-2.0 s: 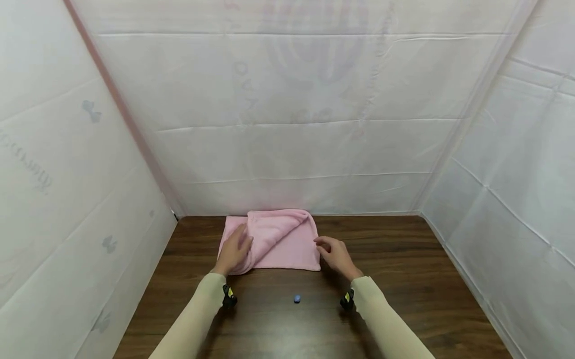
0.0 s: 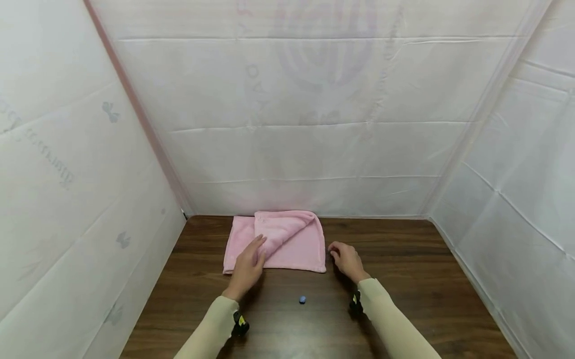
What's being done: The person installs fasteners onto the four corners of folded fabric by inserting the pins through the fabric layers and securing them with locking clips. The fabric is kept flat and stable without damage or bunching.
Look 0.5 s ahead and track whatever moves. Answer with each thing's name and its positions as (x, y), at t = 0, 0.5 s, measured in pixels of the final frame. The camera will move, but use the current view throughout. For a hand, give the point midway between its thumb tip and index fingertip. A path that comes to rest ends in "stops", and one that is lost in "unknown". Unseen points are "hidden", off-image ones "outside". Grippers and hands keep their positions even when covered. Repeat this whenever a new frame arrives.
left hand: (258, 246) (296, 254)

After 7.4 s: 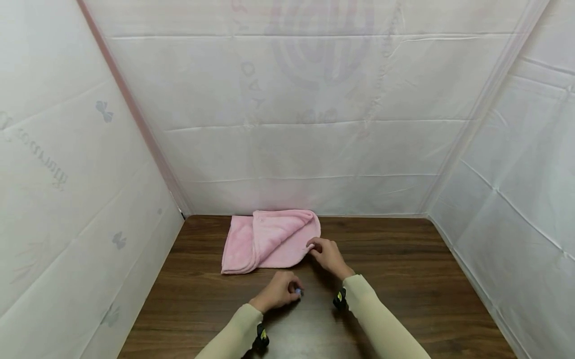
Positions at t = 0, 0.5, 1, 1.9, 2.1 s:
small blue fastener: (298, 291) (292, 264) (292, 251) stops
left hand: (294, 294) (288, 266) (286, 252) stops

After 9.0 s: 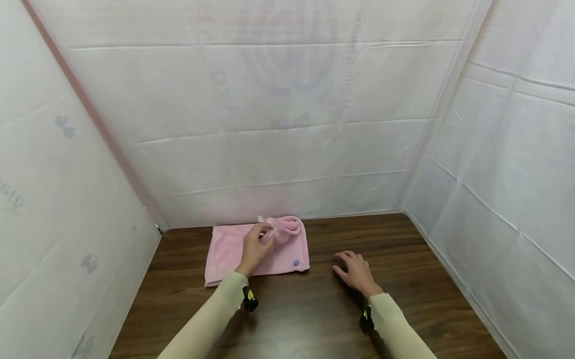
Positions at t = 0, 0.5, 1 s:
left hand: (266, 233) (282, 246) (292, 267)

